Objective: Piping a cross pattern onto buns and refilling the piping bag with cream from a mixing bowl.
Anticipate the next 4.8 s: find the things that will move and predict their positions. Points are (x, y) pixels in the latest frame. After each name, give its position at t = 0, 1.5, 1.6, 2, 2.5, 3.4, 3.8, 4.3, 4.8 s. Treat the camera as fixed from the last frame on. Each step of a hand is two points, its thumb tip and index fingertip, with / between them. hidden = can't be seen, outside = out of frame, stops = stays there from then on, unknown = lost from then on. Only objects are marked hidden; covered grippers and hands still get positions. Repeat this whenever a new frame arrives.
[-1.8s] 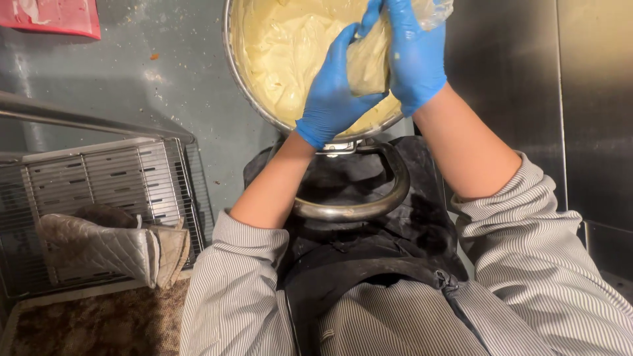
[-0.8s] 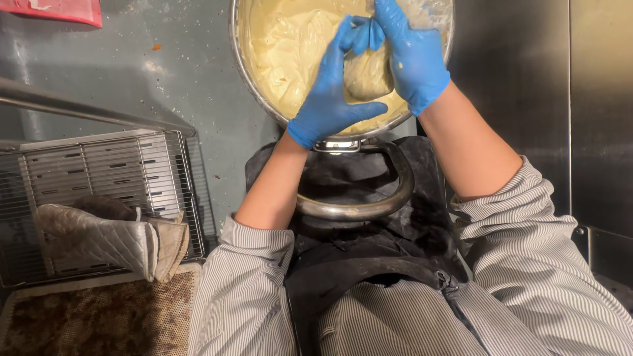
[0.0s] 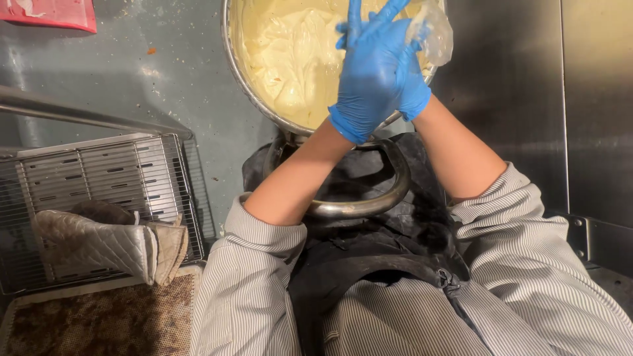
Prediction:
cream-filled piping bag: (420, 44) hidden outside outside hidden hidden hidden hidden hidden
left hand: (413, 45)/(417, 17) (334, 173)/(310, 139) (330, 170)/(306, 138) (327, 169)/(286, 130) unknown

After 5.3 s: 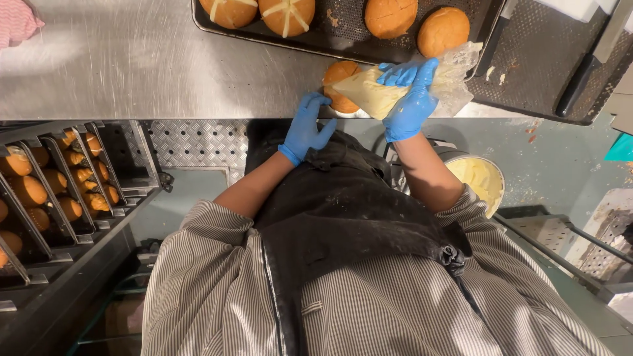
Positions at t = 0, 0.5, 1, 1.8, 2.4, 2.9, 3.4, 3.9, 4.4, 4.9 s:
cream-filled piping bag: (380, 93) (388, 93) (390, 95) (410, 89) (427, 103) (374, 107) (401, 108) (461, 88) (373, 114) (380, 115)
round scored bun: (343, 86) (346, 87) (351, 92) (357, 90) (353, 98) (348, 98) (353, 98) (342, 98) stops
left hand: (332, 123)/(327, 101) (326, 102)/(323, 84) (330, 116)/(340, 97) (331, 99)/(350, 81) (333, 124)/(337, 93) (330, 125)/(329, 96) (325, 97)/(351, 73) (318, 128)/(327, 102) (324, 128)/(324, 98) (314, 124)/(313, 99)
right hand: (434, 65)/(408, 83) (449, 62)/(424, 83) (446, 67)/(422, 84) (473, 52)/(449, 73) (496, 81)/(467, 91) (421, 84)/(399, 100) (468, 79)/(441, 93) (536, 79)/(519, 81) (420, 92)/(393, 109) (431, 91)/(407, 107)

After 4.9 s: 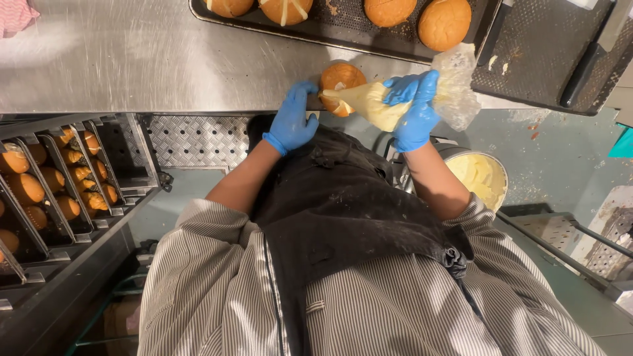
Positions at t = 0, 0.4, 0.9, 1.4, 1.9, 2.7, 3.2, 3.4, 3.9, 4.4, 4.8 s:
cream-filled piping bag: (380, 103) (450, 86) (418, 102) (373, 110) (360, 101) (419, 85) (352, 97) (347, 93) (435, 90) (468, 111) (482, 130)
round scored bun: (342, 88) (342, 92) (341, 95) (337, 94) (330, 87) (325, 90) (320, 89) (318, 88) (326, 87) (350, 67) (354, 4)
left hand: (313, 115)/(312, 88) (313, 103)/(331, 86) (317, 111)/(329, 91) (311, 119)/(319, 96) (300, 119)/(302, 95) (307, 118)/(308, 95) (300, 120)/(302, 97) (298, 121)/(299, 96) (308, 99)/(309, 88) (330, 78)/(336, 61) (335, 11)/outside
right hand: (432, 76)/(407, 93) (518, 50)/(501, 60) (488, 77)/(471, 86) (421, 92)/(396, 105) (407, 73)/(383, 91) (484, 59)/(466, 71) (399, 65)/(377, 86) (392, 59)/(372, 80) (510, 41)/(480, 82) (528, 108)/(504, 102) (543, 137)/(515, 130)

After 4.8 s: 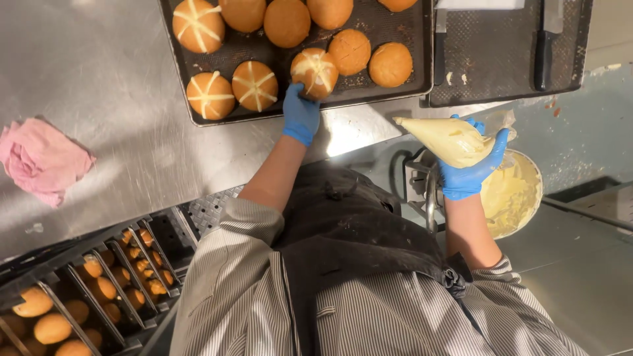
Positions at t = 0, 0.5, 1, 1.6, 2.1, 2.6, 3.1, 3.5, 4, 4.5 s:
cream-filled piping bag: (452, 140) (466, 144) (476, 150) (434, 130) (405, 136) (363, 134) (345, 134) (357, 130) (353, 136) (377, 127)
round scored bun: (349, 51) (349, 51) (361, 82) (331, 129) (332, 127) (333, 127) (332, 124) (336, 125) (340, 129) (341, 127)
left hand: (299, 84)/(301, 73) (358, 96)/(350, 62) (367, 103)/(381, 59) (327, 161)/(325, 137) (333, 160)/(323, 135) (331, 163)/(321, 139) (324, 165)/(318, 151) (316, 148)/(319, 120) (321, 165)/(322, 146) (315, 148)/(327, 121)
right hand: (509, 132)/(480, 132) (518, 144)/(492, 132) (473, 146)/(519, 134) (434, 124)/(478, 101) (451, 113)/(424, 119) (393, 104)/(375, 120) (374, 99)/(369, 125) (388, 92)/(381, 119) (390, 104)/(379, 128) (417, 83)/(404, 108)

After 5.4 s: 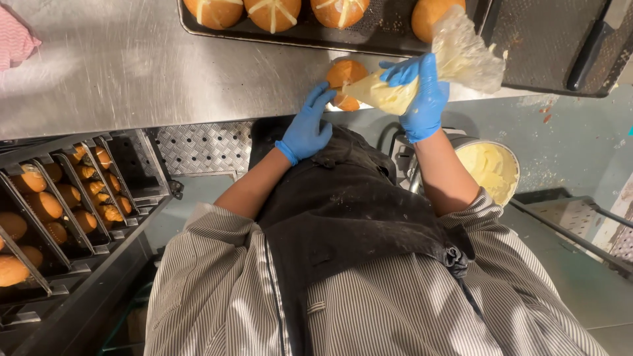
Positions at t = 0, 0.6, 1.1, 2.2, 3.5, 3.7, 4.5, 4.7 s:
cream-filled piping bag: (388, 91) (388, 89) (448, 85) (381, 96) (361, 99) (360, 98) (423, 84) (409, 96)
round scored bun: (347, 84) (346, 83) (345, 89) (341, 89) (336, 94) (336, 93) (330, 102) (331, 100)
left hand: (327, 126)/(333, 90) (317, 108)/(324, 81) (321, 111)/(333, 91) (312, 114)/(323, 82) (322, 121)/(317, 89) (318, 119)/(314, 88) (305, 121)/(316, 99) (312, 122)/(317, 89)
right hand: (433, 56)/(410, 78) (436, 54)/(415, 76) (521, 53)/(500, 73) (429, 62)/(406, 83) (398, 72)/(381, 89) (400, 72)/(382, 88) (487, 63)/(469, 70) (469, 67)/(450, 77)

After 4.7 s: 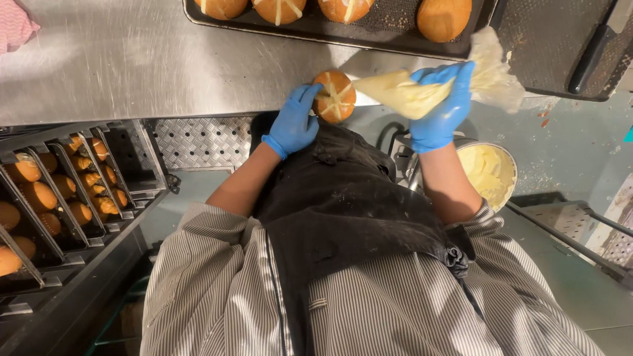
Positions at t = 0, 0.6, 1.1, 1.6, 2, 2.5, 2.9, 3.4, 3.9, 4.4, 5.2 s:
cream-filled piping bag: (410, 94) (353, 99) (449, 98) (483, 148) (482, 171) (488, 173) (500, 167) (466, 116) (418, 95) (399, 99) (391, 93)
round scored bun: (332, 96) (331, 95) (343, 93) (400, 49) outside (403, 5) stops
round scored bun: (443, 16) (443, 16) (443, 16) (443, 16) (443, 16) (455, 10) (437, 53) (352, 84) (352, 82) (358, 94) (362, 86)
left hand: (312, 118)/(319, 85) (310, 117)/(304, 92) (330, 105)/(332, 94) (376, 52)/(388, 48) (384, 0)/outside (453, 41)/outside (434, 77)/(490, 33) (349, 112)/(352, 74) (348, 119)/(344, 88) (350, 125)/(346, 95) (340, 104)/(346, 91)
right hand: (471, 66)/(452, 76) (393, 68)/(373, 85) (514, 72)/(486, 71) (538, 151)/(511, 145) (531, 188)/(509, 173) (536, 190)/(518, 171) (548, 181)/(529, 161) (527, 107)/(496, 102) (477, 70)/(445, 76) (436, 75)/(418, 82) (430, 59)/(407, 82)

